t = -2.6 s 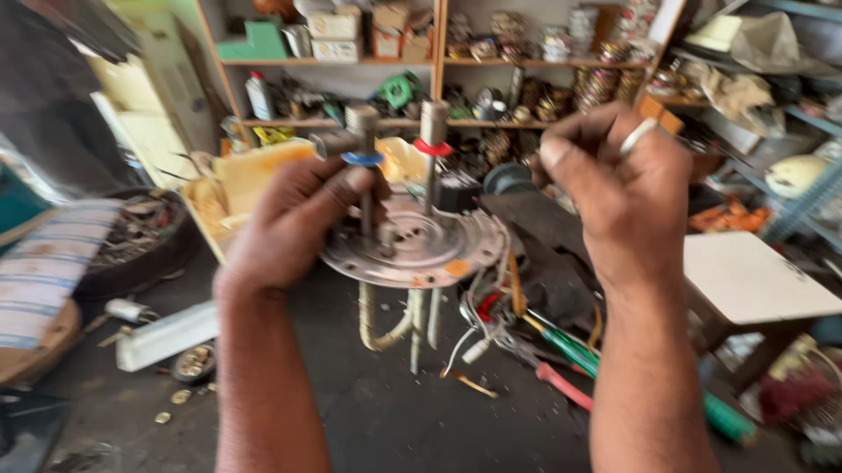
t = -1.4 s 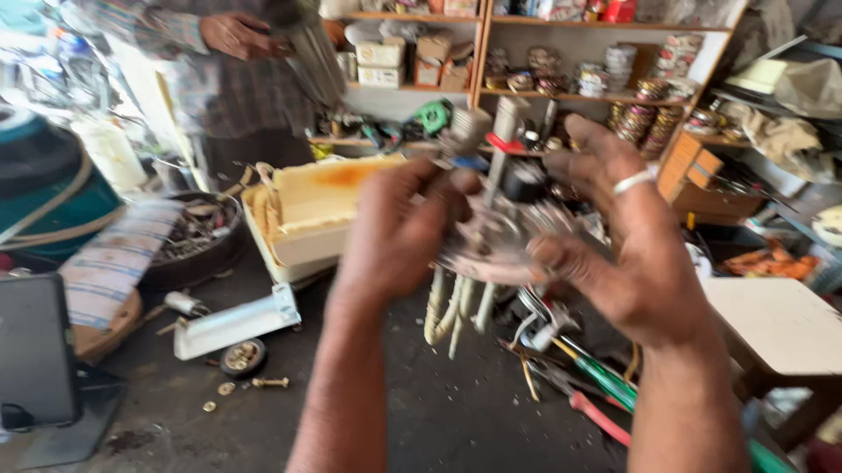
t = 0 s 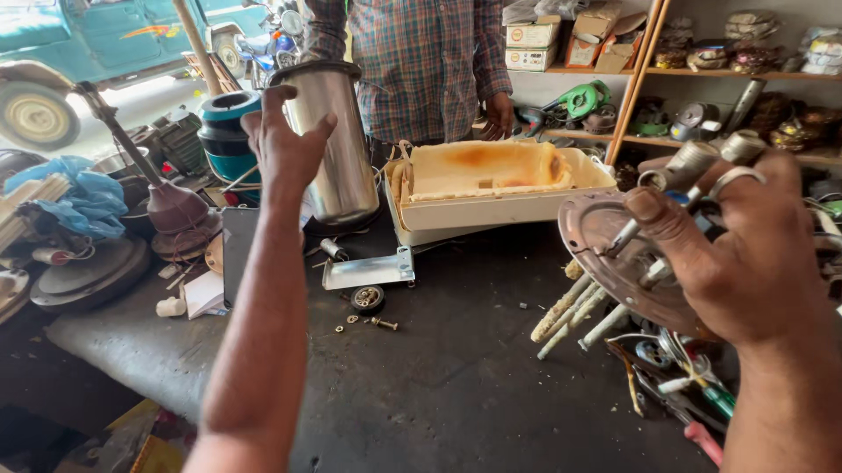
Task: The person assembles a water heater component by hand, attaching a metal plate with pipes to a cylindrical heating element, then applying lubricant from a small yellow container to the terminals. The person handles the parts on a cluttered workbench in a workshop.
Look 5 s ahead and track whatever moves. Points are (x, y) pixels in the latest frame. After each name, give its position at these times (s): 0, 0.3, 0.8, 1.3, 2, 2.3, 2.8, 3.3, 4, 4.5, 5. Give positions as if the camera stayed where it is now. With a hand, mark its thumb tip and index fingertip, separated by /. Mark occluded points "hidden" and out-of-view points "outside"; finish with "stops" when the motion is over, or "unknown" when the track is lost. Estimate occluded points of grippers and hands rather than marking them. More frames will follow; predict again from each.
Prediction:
round metal plate with pipes: (647, 267) (648, 263) (625, 261) (634, 260) (603, 267) (600, 268) (627, 258) (629, 286) (559, 248) (558, 245) (565, 239)
steel cylindrical tank: (331, 147) (331, 147) (354, 163) (361, 186) (352, 187) (347, 183) stops
left hand: (337, 120)/(291, 85) (341, 102)/(251, 44) (357, 102)/(308, 81) (362, 144)/(325, 115) (346, 158)/(295, 116) (372, 165)/(303, 105) (599, 290)/(594, 193) (595, 291)/(561, 216) (533, 273)/(497, 198) (524, 272)/(496, 198) (689, 303)/(635, 233)
right hand: (640, 206)/(660, 205) (644, 193)/(662, 194) (607, 219)/(620, 216) (602, 224)/(609, 230) (601, 223)/(630, 212) (586, 228)/(627, 200) (628, 216)/(676, 173) (637, 235)/(669, 169) (679, 323)/(706, 259) (785, 316)/(734, 268) (636, 269)/(666, 255)

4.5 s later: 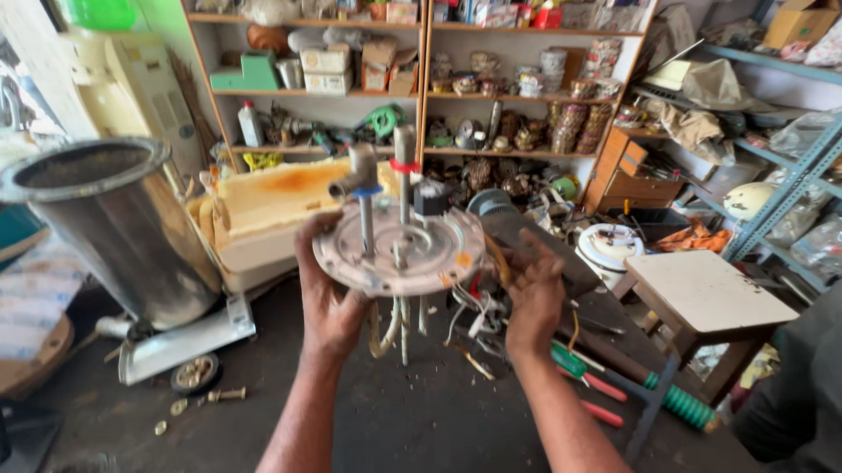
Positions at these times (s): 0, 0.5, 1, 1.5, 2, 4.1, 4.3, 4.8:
round metal plate with pipes: (399, 251) (403, 244) (408, 237) (414, 230) (440, 216) (381, 224) (377, 221) (426, 221)
red and orange plastic packet: hidden hidden hidden hidden hidden outside (811, 257) (647, 283)
left hand: (374, 285)/(330, 219) (506, 272)/(456, 226) (430, 242)/(392, 201) (412, 262)/(344, 206) (454, 268)/(395, 212) (335, 268)/(332, 216) (327, 251)/(321, 205) (408, 257)/(374, 207)
right hand: (561, 262)/(525, 236) (464, 255)/(481, 238) (474, 254)/(503, 232) (413, 335)/(463, 261) (481, 279)/(518, 214) outside (811, 306)/outside (654, 243)/(667, 236)

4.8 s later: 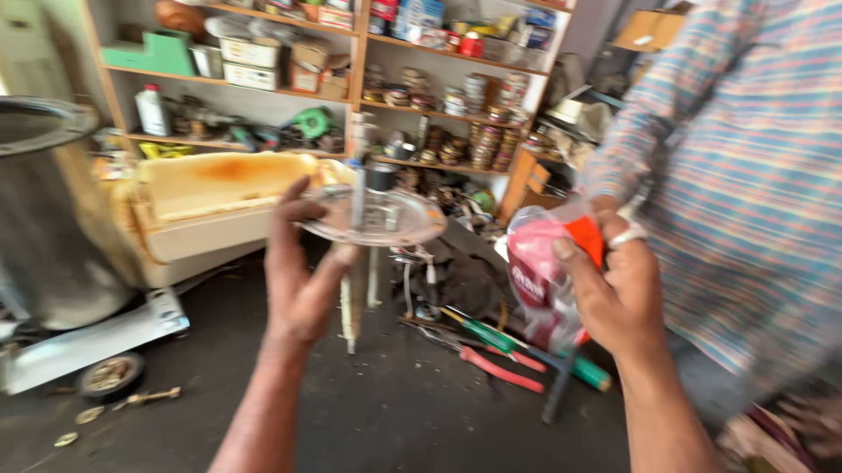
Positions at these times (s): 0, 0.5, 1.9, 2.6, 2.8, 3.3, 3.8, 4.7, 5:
round metal plate with pipes: (371, 218) (365, 212) (356, 204) (372, 213) (372, 214) (377, 216) (363, 213) stops
red and orange plastic packet: (553, 273) (402, 319) hidden hidden hidden hidden (455, 320) (411, 316) (401, 328)
coiled heating element: hidden hidden hidden hidden hidden hidden hidden (403, 343) (391, 356)
left hand: (354, 251)/(319, 204) (372, 248)/(331, 224) (333, 301)/(345, 277) (353, 309)/(358, 283) (351, 312)/(357, 285) (354, 285)/(355, 281) (357, 330)/(342, 293) (380, 304)/(368, 285) (377, 307)/(355, 286)
right hand: (558, 241)/(567, 236) (410, 273)/(413, 266) (584, 222)/(573, 210) (580, 200)/(565, 193) (568, 193)/(552, 188) (492, 141)/(466, 146) (478, 174)/(469, 178) (508, 241)/(493, 253) outside

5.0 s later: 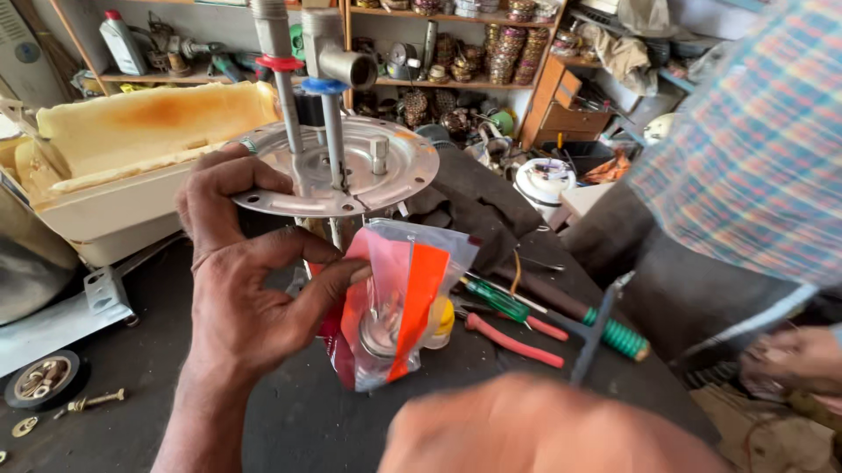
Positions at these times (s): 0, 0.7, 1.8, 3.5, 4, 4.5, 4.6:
round metal plate with pipes: (335, 168) (370, 163) (342, 133) (385, 136) (359, 153) (391, 170) (393, 170)
red and orange plastic packet: (392, 302) (391, 296) (365, 300) hidden hidden hidden hidden
coiled heating element: (382, 335) (402, 312) (385, 314) (385, 266) (344, 308) (366, 331) (365, 333)
left hand: (362, 278)/(332, 254) (398, 251)/(372, 231) (345, 273)/(347, 243) (385, 203)/(380, 195) (364, 239)/(348, 222) (393, 272)/(370, 241) (391, 275)/(366, 245)
right hand: outside (425, 273)/(457, 229) (391, 319)/(415, 236) unknown

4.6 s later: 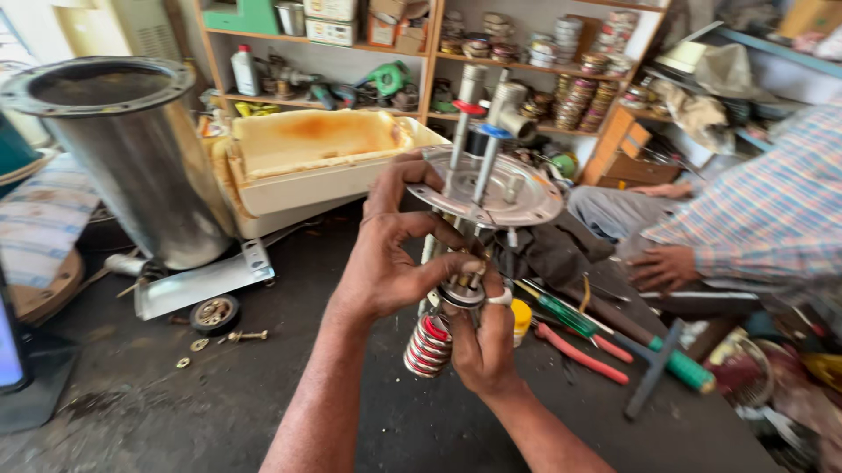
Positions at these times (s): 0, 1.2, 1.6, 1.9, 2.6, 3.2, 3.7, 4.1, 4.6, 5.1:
round metal plate with pipes: (484, 189) (457, 173) (466, 170) (450, 173) (478, 185) (444, 183) (463, 190) (463, 190) (432, 167) (370, 157)
coiled heating element: (442, 323) (452, 296) (460, 292) (454, 292) (444, 321) (388, 318) (376, 325) (385, 325) (403, 325) (401, 330)
black smartphone: (11, 339) (11, 339) (11, 339) outside (334, 419) hidden hidden hidden hidden hidden
left hand: (475, 274)/(457, 246) (143, 346)/(19, 315) (160, 335)/(37, 309) (110, 311)/outside (327, 407)/(212, 367) outside/(390, 425) (399, 259)/(360, 168) (399, 337)/(357, 192) (406, 323)/(373, 199) (303, 180)/(300, 158)
right hand: (453, 298)/(463, 254) (449, 271)/(454, 229) (461, 264)/(468, 231) (451, 266)/(458, 231) (448, 287)/(452, 258) (384, 302)/(413, 248) (378, 312)/(404, 257) (377, 321)/(411, 261) (405, 320)/(416, 287) (386, 332)/(407, 290)

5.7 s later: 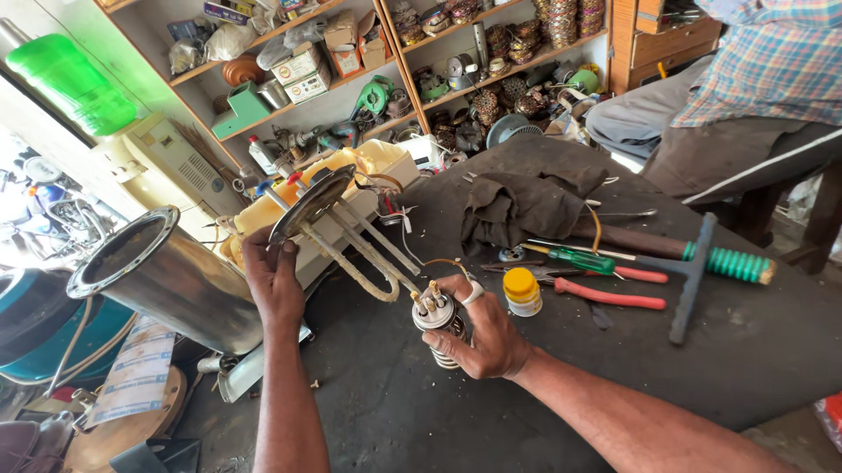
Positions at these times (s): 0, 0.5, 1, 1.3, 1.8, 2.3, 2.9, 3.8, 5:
coiled heating element: (439, 330) (437, 326) (419, 331) (423, 322) (434, 317) (444, 315) (447, 320) (420, 301) (334, 279)
left hand: (290, 240)/(276, 230) (347, 287)/(331, 273) (389, 316)/(396, 300) (398, 297)/(391, 284) (423, 311)/(405, 275) (442, 318)/(421, 277) (443, 322)/(428, 282) (399, 292)/(387, 270) (304, 275)/(272, 268)
right hand: (426, 337)/(432, 293) (425, 328)/(429, 283) (404, 333)/(383, 283) (414, 326)/(399, 274) (422, 314)/(407, 266) (442, 320)/(420, 266) (442, 321)/(418, 264) (444, 418)/(430, 429) (457, 305)/(428, 277)

